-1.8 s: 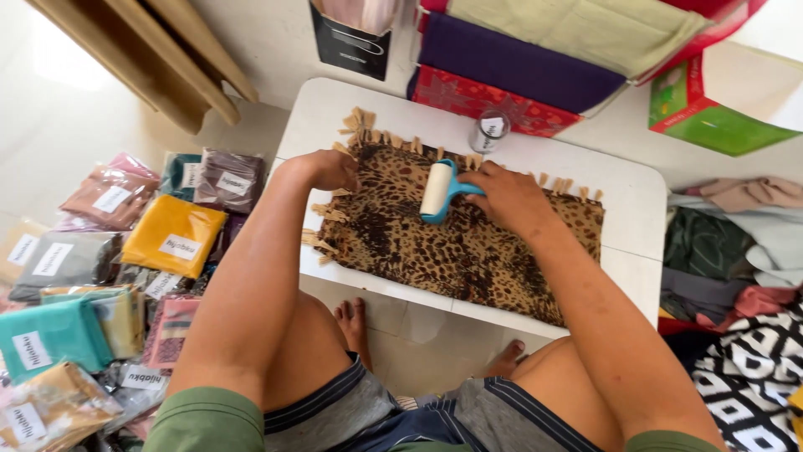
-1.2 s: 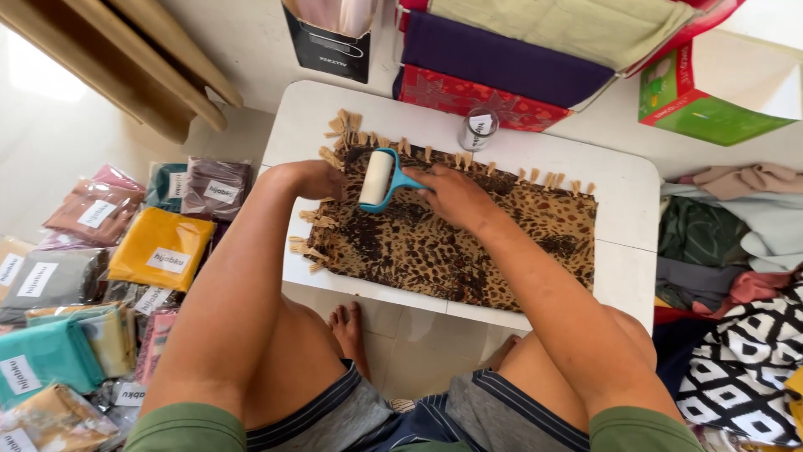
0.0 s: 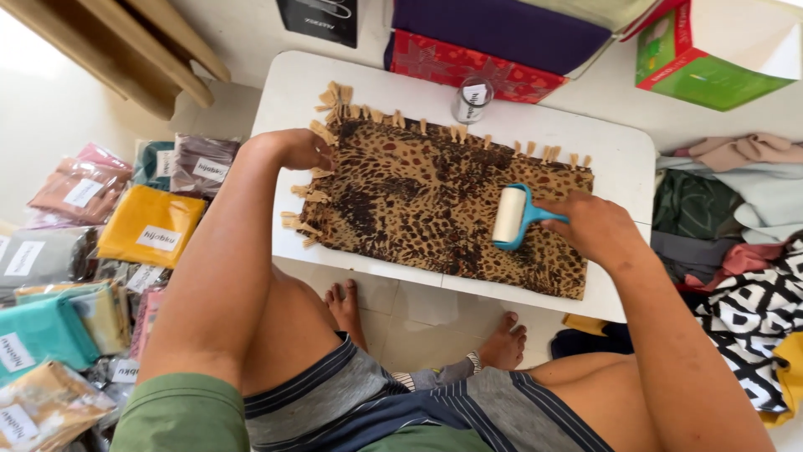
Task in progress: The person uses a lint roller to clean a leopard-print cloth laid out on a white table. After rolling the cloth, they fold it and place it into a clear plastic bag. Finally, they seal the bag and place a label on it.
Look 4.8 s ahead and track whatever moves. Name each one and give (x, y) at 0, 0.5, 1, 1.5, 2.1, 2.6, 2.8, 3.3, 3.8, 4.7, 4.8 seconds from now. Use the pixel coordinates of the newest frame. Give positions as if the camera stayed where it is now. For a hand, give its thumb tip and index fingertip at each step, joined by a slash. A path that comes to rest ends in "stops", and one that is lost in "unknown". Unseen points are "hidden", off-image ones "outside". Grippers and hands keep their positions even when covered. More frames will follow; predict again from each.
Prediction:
blue-handled lint roller: (519, 216) (374, 182) (388, 187) (560, 233) (531, 246) (403, 221) (353, 218) (401, 231) (584, 272) (584, 183) (582, 176)
left hand: (332, 168)/(325, 159) (336, 171)/(332, 154) (334, 185)/(336, 185) (338, 186)/(339, 181) (340, 179)/(336, 166) (342, 178)/(336, 164) (344, 180)/(340, 169) (346, 203)/(339, 190) (337, 196)/(336, 188) (338, 189)/(334, 185) (340, 189)/(335, 186)
right hand: (549, 221)/(540, 206) (396, 187)/(390, 169) (415, 198)/(409, 179) (606, 252)/(590, 227) (563, 259)/(553, 240) (428, 228)/(417, 211) (378, 224)/(368, 207) (431, 246)/(421, 227) (630, 295)/(611, 268) (593, 208)/(608, 196) (591, 202)/(605, 192)

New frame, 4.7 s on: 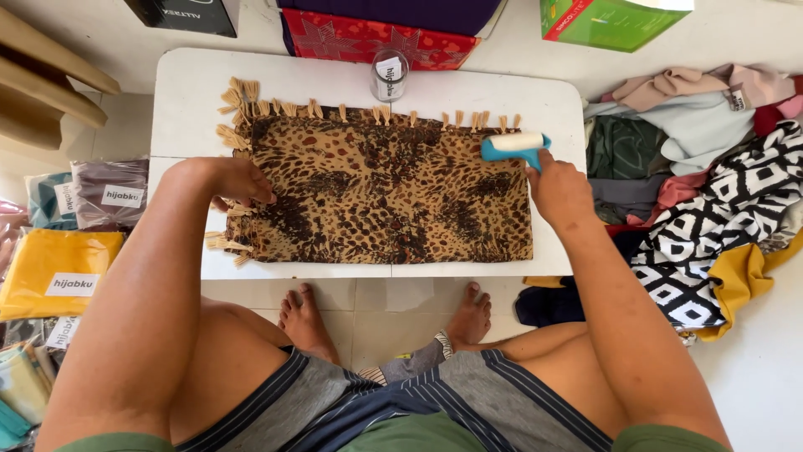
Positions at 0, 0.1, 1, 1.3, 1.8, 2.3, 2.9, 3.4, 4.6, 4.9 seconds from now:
blue-handled lint roller: (518, 148) (516, 142) (510, 208) (519, 240) (466, 178) (312, 165) (362, 167) (523, 184) (313, 205) (430, 215)
left hand: (268, 199)/(265, 194) (270, 198)/(265, 195) (265, 191)/(259, 183) (265, 197)/(261, 185) (262, 202)/(261, 188) (247, 178)/(244, 163) (254, 203)/(260, 194) (242, 210)/(255, 201) (258, 207)/(263, 203) (257, 204)/(262, 203)
right hand: (530, 172)/(543, 158) (528, 167)/(539, 154) (536, 215)/(545, 219) (550, 234)/(554, 223) (496, 178)/(486, 166) (328, 162)/(319, 145) (383, 167)/(371, 151) (553, 189)/(544, 172) (339, 213)/(327, 196) (462, 223)/(448, 208)

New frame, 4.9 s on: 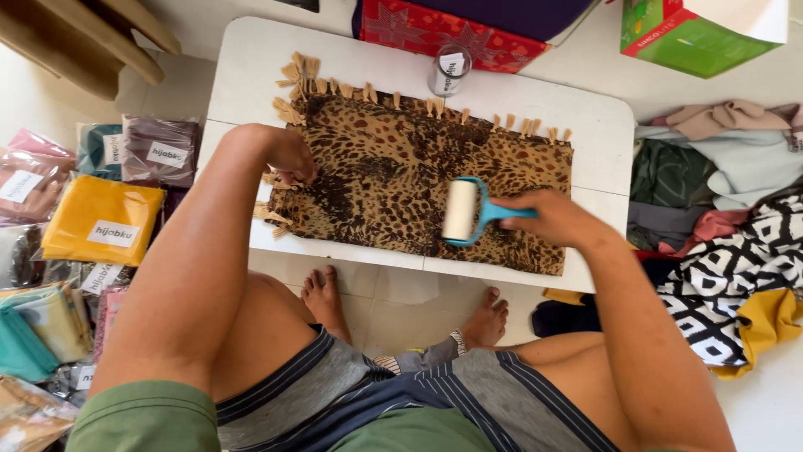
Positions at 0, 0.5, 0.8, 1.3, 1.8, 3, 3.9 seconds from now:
blue-handled lint roller: (472, 211) (555, 224) (456, 223) (316, 208) (487, 233) (718, 10) (741, 41)
left hand: (308, 175)/(311, 174) (292, 169)/(304, 177) (293, 167)/(307, 170) (312, 160)/(318, 162) (324, 176)/(313, 170) (333, 133)/(330, 106) (321, 109)/(339, 89)
right hand: (507, 223)/(494, 206) (598, 244)/(586, 220) (486, 236)/(475, 213) (346, 216)/(335, 196) (524, 248)/(507, 224) (763, 39)/(785, 26) (529, 153)/(527, 119)

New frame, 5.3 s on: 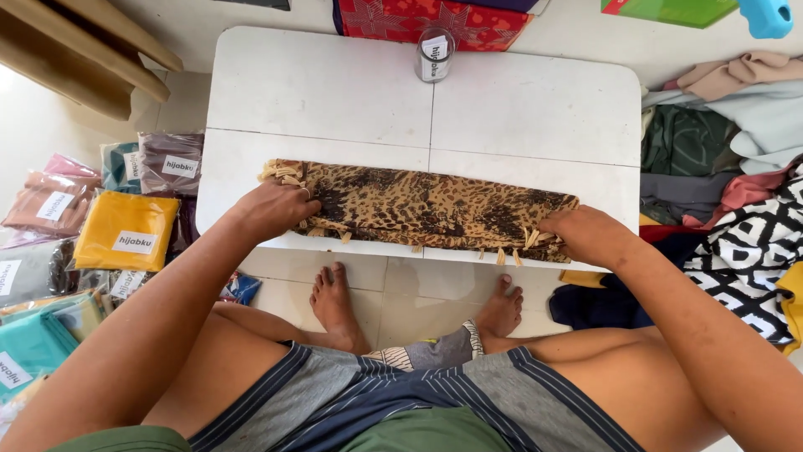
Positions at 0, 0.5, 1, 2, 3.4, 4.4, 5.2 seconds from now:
blue-handled lint roller: (765, 15) (765, 15) (765, 15) (765, 15) (765, 15) (765, 15) outside
left hand: (287, 207)/(311, 207) (273, 234)/(288, 221) (263, 190)/(268, 185) (292, 242)/(300, 237) (308, 164)/(316, 154) (300, 210)/(313, 157) (326, 161)/(333, 144)
right hand: (569, 247)/(544, 230) (575, 241)/(558, 238) (559, 239)/(551, 229) (546, 260)/(546, 251) (553, 199)/(552, 176) (548, 219)/(556, 172) outside

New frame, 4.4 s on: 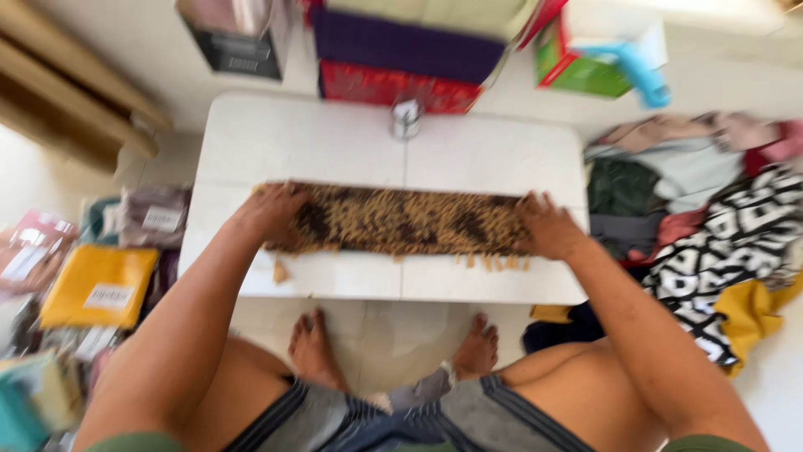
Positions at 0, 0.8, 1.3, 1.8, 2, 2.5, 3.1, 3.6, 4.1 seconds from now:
blue-handled lint roller: (624, 63) outside (462, 212) (514, 215) (527, 212) (516, 215) (422, 210) (340, 198) (338, 199)
left hand: (295, 244)/(308, 198) (324, 195)/(329, 182) (312, 225)/(314, 210) (304, 228)/(307, 217) (302, 226)/(305, 213) (304, 226)/(306, 217) (294, 227)/(298, 215) (295, 192)/(297, 185) (283, 187)/(286, 176)
right hand: (516, 246)/(519, 207) (665, 28)/outside (499, 220)/(482, 206) (548, 222)/(534, 208) (562, 220)/(549, 203) (550, 219)/(536, 206) (451, 207)/(431, 195) (369, 201)/(350, 185) (357, 196)/(343, 187)

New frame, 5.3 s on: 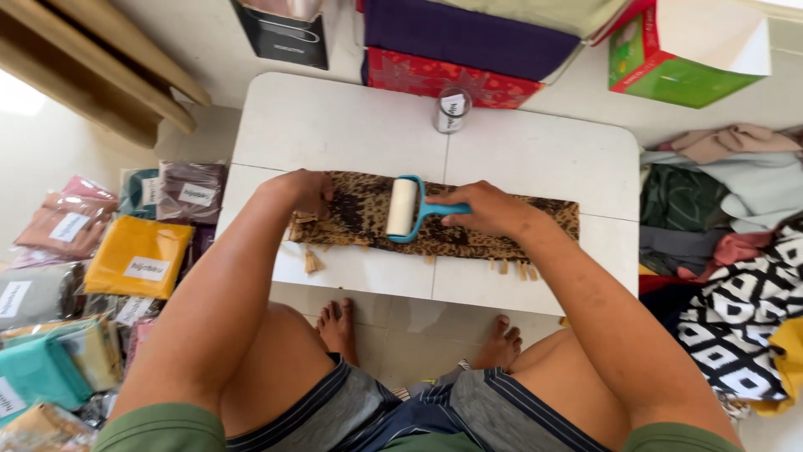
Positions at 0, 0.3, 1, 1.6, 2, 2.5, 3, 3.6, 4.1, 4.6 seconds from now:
blue-handled lint roller: (412, 208) (533, 231) (569, 234) (493, 223) (372, 212) (364, 209) (535, 232) (661, 100) (702, 84) (710, 79)
left hand: (323, 220)/(327, 204) (324, 220)/(325, 202) (325, 221)/(331, 213) (320, 198)/(323, 193) (320, 188)/(323, 179) (325, 207)/(331, 199) (324, 209)/(327, 200) (335, 186)/(340, 180) (336, 192)/(341, 175) (334, 196)/(341, 184)
right hand: (441, 220)/(427, 199) (565, 241)/(554, 222) (611, 248)/(593, 227) (521, 229)/(508, 215) (391, 211)/(378, 203) (389, 216)/(376, 200) (569, 241)/(558, 224) (693, 172)/(735, 113) (721, 113)/(765, 80) (534, 219)/(528, 186)

